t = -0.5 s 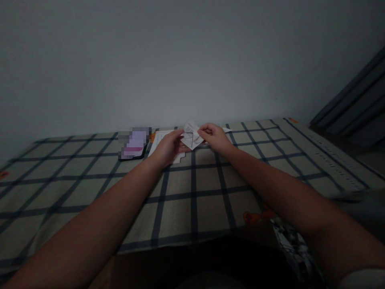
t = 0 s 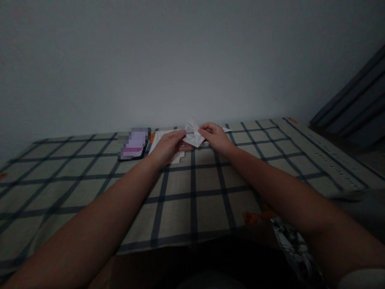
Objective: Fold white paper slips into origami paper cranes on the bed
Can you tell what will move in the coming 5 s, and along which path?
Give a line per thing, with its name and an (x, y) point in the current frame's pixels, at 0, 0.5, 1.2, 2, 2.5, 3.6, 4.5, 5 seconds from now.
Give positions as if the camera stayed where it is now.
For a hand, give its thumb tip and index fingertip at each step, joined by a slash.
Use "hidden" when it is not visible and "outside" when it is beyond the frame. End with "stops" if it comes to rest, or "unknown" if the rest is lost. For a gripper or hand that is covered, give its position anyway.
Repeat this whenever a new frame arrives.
partly folded white paper slip: (193, 135) (192, 139) (193, 141) (192, 141) (193, 145) (193, 146) stops
left hand: (187, 132)/(191, 134) (192, 136)/(191, 138) (192, 136)/(191, 138) (191, 137)/(189, 136) (194, 142)/(191, 143) (193, 138)/(192, 142) (194, 139)/(192, 143) (194, 141)/(193, 145)
right hand: (198, 131)/(200, 132) (196, 134)/(198, 135) (194, 135)/(195, 137) (194, 136)/(194, 139) (193, 136)/(194, 137) (195, 132)/(197, 138) (197, 129)/(198, 136) (197, 128)/(200, 137)

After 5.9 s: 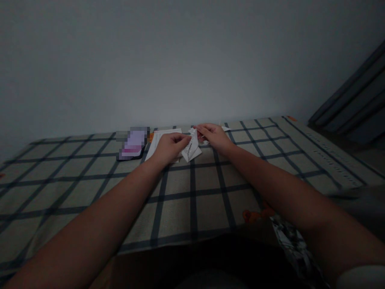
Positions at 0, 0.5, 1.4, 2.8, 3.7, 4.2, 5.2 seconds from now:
partly folded white paper slip: (192, 147) (192, 147) (193, 148) (189, 140) (191, 139) (193, 139) (194, 135)
left hand: (192, 138)/(192, 141) (192, 139)/(191, 142) (193, 141)/(192, 144) (189, 133)/(188, 135) (189, 135)/(189, 131) (194, 139)/(188, 123) (195, 142)/(187, 125)
right hand: (196, 128)/(194, 133) (196, 129)/(195, 134) (198, 126)/(199, 136) (192, 135)/(193, 136) (192, 136)/(197, 136) (192, 133)/(198, 134) (195, 130)/(204, 133)

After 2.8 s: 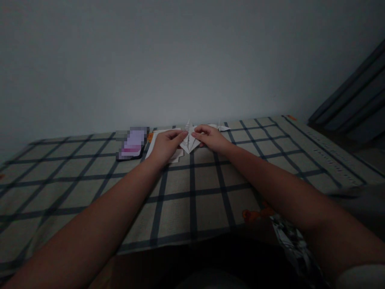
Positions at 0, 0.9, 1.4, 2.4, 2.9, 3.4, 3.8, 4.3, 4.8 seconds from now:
left hand: (188, 133)/(188, 134) (189, 134)/(189, 131) (193, 139)/(187, 123) (195, 142)/(187, 125) (196, 143)/(187, 125) (195, 145)/(187, 123) (194, 140)/(185, 121) (184, 136)/(180, 119) (190, 137)/(178, 117)
right hand: (191, 134)/(192, 135) (192, 135)/(196, 135) (192, 132)/(197, 134) (195, 130)/(203, 133) (195, 128)/(203, 132) (194, 130)/(202, 132) (191, 135)/(197, 136) (195, 134)/(191, 133) (193, 134)/(193, 136)

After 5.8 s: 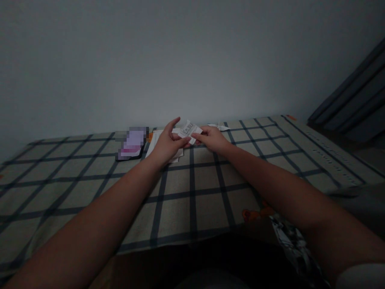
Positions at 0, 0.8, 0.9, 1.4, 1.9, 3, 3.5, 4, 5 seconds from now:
partly folded white paper slip: (190, 132) (190, 141) (188, 140) (191, 139) (188, 133) (185, 139) (187, 136) (188, 136) (185, 135)
left hand: (192, 140)/(179, 120) (188, 133)/(185, 145) (187, 131)/(184, 145) (188, 133)/(184, 151) (189, 133)/(184, 150) (185, 132)/(184, 143) (184, 130)/(184, 141) (185, 131)/(185, 137) (184, 131)/(188, 128)
right hand: (192, 135)/(193, 139) (189, 142)/(193, 147) (189, 136)/(194, 147) (191, 134)/(197, 146) (190, 136)/(196, 148) (189, 139)/(195, 149) (193, 135)/(199, 145) (193, 132)/(191, 135) (191, 137)/(188, 133)

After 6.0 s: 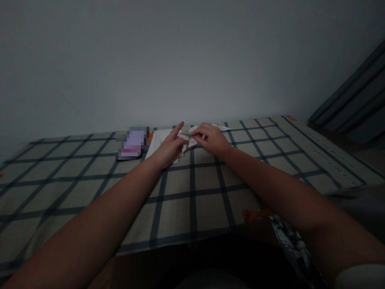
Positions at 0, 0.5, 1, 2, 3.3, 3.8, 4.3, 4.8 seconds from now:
partly folded white paper slip: (189, 139) (188, 138) (190, 141) (187, 140) (182, 143) (183, 140) stops
left hand: (190, 141)/(185, 123) (190, 139)/(184, 122) (193, 142)/(189, 127) (191, 140)/(190, 128) (187, 142)/(191, 129) (191, 142)/(194, 131) (190, 138)/(191, 134) (190, 135)/(191, 137)
right hand: (194, 136)/(190, 136) (192, 137)/(188, 137) (192, 135)/(193, 139) (192, 136)/(192, 138) (191, 143)/(184, 138) (189, 144)/(185, 137) (191, 140)/(186, 134) (193, 137)/(188, 135)

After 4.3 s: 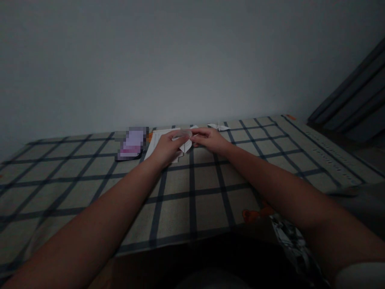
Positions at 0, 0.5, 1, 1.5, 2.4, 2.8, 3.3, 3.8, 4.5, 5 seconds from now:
right hand: (190, 140)/(185, 134) (192, 136)/(188, 135) (192, 137)/(188, 133) (194, 140)/(191, 140) (191, 140)/(185, 135) (191, 139)/(186, 137) (189, 142)/(188, 137) (190, 139)/(189, 138) (191, 140)/(188, 133) (193, 138)/(190, 129)

